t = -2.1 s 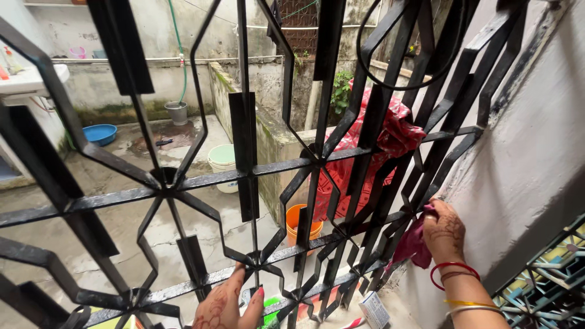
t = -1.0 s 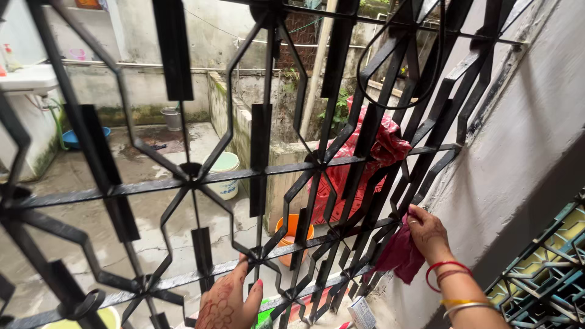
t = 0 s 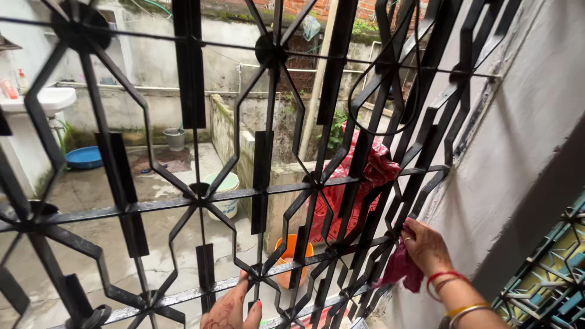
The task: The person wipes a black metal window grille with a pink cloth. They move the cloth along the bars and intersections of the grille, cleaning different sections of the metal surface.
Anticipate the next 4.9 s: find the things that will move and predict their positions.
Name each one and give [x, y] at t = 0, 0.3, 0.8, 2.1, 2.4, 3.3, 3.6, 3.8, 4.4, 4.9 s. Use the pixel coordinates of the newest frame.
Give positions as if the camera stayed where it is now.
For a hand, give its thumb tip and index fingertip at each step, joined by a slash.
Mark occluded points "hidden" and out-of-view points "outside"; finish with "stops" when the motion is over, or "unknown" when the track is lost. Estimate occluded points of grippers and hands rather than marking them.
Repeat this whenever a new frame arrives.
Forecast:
pink cloth: [400, 265] [416, 207] [388, 244] [389, 210] [381, 221] [351, 255] [343, 271] [343, 243] [333, 264] [322, 233]
left hand: [256, 309]/[243, 277] [258, 314]/[241, 272] [262, 319]/[238, 275] outside/[241, 278] [266, 328]/[244, 278] [263, 320]/[239, 268] [264, 323]/[241, 269] [268, 323]/[239, 269] [273, 328]/[237, 271] [268, 324]/[235, 268]
right hand: [403, 230]/[405, 223] [429, 175]/[445, 170] [396, 229]/[407, 222] [387, 214]/[387, 201] [376, 235]/[378, 223] [359, 229]/[369, 223] [350, 252]/[357, 248] [354, 220]/[365, 215] [341, 253]/[349, 251] [324, 214]/[338, 209]

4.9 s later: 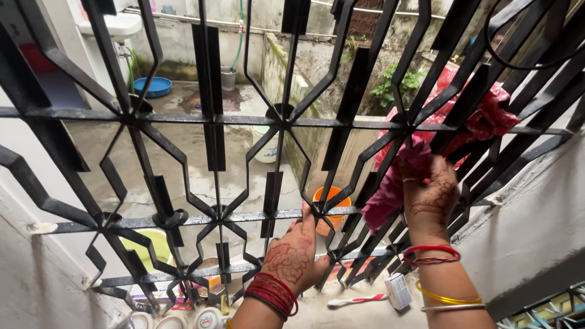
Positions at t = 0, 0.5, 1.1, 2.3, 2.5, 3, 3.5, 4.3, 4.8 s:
pink cloth: [395, 183] [384, 214] [358, 198] [333, 212] [336, 173] [313, 202] [294, 171] [270, 187] [256, 214]
left hand: [329, 260]/[300, 203] [314, 233]/[300, 205] [293, 223]/[286, 202] [275, 215]/[265, 193] [273, 215]/[262, 189] [265, 213]/[257, 194] [247, 212]/[230, 177] [234, 207]/[224, 185] [238, 213]/[231, 189]
right hand: [401, 164]/[418, 160] [394, 213]/[402, 199] [372, 188]/[384, 189] [337, 205]/[349, 195] [349, 160]/[369, 145] [320, 208]/[323, 194] [303, 161]/[311, 147] [286, 167]/[293, 153] [268, 218]/[263, 206]

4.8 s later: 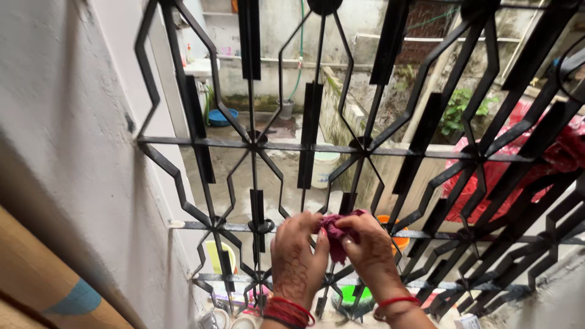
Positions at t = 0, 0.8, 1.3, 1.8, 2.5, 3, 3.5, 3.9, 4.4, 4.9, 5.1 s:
pink cloth: [336, 231] [312, 215] [295, 185] [297, 218] [293, 194] [290, 220] [269, 209] [251, 201] [246, 187] [206, 188] [217, 174]
left hand: [324, 229]/[319, 207] [316, 245]/[311, 201] [312, 206]/[305, 178] [305, 222]/[305, 204] [294, 198]/[300, 178] [293, 223]/[286, 214] [263, 214]/[274, 190] [256, 217]/[254, 204] [247, 208]/[253, 187] [224, 206]/[220, 188] [233, 189]/[233, 171]
right hand: [345, 236]/[341, 225] [317, 227]/[313, 214] [346, 244]/[344, 223] [341, 248]/[338, 238] [354, 245]/[351, 237] [353, 248]/[351, 236] [350, 250]/[348, 242] [355, 244]/[355, 231] [350, 245]/[351, 227] [357, 247]/[359, 229] [353, 249]/[355, 231]

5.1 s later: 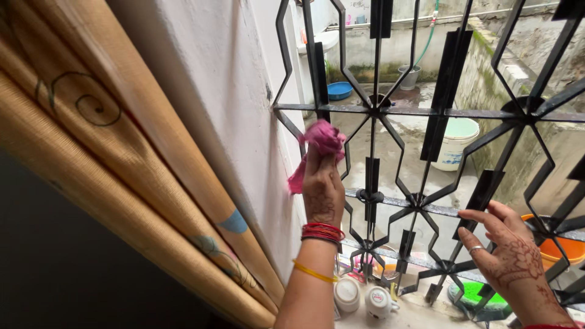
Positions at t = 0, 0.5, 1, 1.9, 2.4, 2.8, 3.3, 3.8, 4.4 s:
pink cloth: [321, 145] [318, 178] [302, 163] [390, 189] [412, 219] [430, 217] [465, 230] [490, 212] [551, 234]
left hand: [334, 159]/[334, 143] [332, 188]/[333, 180] [317, 174]/[310, 145] [392, 192]/[393, 181] [413, 232]/[421, 214] [426, 221]/[422, 200] [475, 245]/[467, 224] [489, 240]/[486, 234] [535, 256]/[529, 233]
right hand: [461, 234]/[465, 215] [459, 237]/[464, 217] [453, 234]/[454, 217] [445, 239]/[447, 222] [453, 237]/[457, 218] [472, 237]/[474, 218] [490, 241]/[489, 228] [512, 232]/[530, 205] [577, 249]/[581, 228]

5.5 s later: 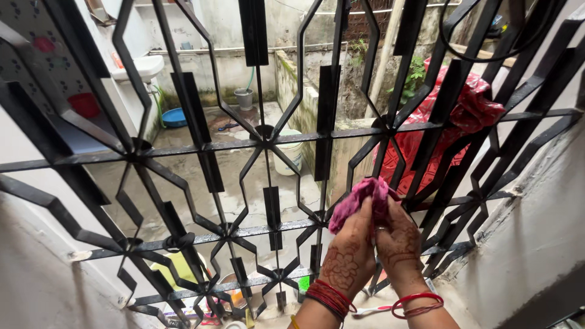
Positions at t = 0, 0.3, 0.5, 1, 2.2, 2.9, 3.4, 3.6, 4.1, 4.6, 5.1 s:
pink cloth: [363, 200] [359, 210] [347, 231] [330, 221] [317, 208] [299, 208] [286, 226] [267, 224] [268, 229] [314, 219] [323, 242]
left hand: [370, 238]/[367, 195] [364, 242]/[363, 211] [362, 254]/[358, 243] [320, 246]/[318, 215] [317, 245]/[309, 211] [296, 237]/[295, 216] [284, 251]/[279, 244] [259, 249]/[251, 217] [267, 249]/[264, 246] [305, 255]/[290, 220] [337, 271]/[327, 266]
right hand: [379, 218]/[380, 190] [382, 228]/[379, 204] [374, 241]/[367, 225] [345, 232]/[341, 208] [329, 232]/[326, 215] [305, 223]/[313, 200] [292, 242]/[294, 221] [278, 239]/[285, 214] [284, 247]/[278, 232] [338, 228]/[341, 207] [343, 250]/[338, 230]

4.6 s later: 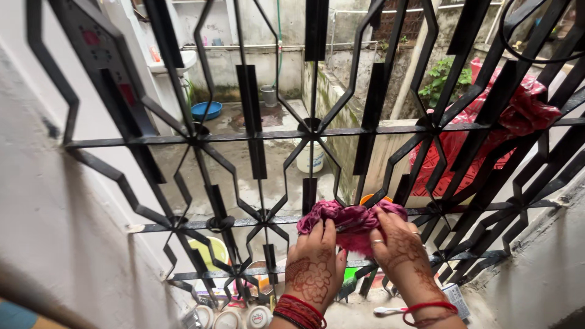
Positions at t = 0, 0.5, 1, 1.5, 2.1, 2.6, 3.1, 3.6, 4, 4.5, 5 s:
pink cloth: [352, 221] [361, 245] [370, 240] [384, 249] [382, 253] [424, 230] [400, 253] [442, 239] [432, 243] [450, 254] [441, 257]
left hand: [344, 257]/[328, 220] [375, 276]/[365, 270] [378, 272]/[372, 256] [392, 273]/[386, 261] [395, 278]/[394, 267] [428, 261]/[424, 231] [408, 283]/[407, 257] [447, 271]/[439, 235] [436, 277]/[428, 241] [460, 306]/[443, 257] [456, 311]/[440, 260]
right hand: [375, 232]/[379, 212] [381, 255]/[376, 235] [378, 249]/[374, 234] [395, 253]/[392, 241] [394, 261]/[397, 253] [443, 246]/[449, 233] [412, 264]/[414, 248] [446, 247]/[450, 237] [435, 249]/[436, 239] [457, 257]/[464, 246] [450, 266]/[448, 254]

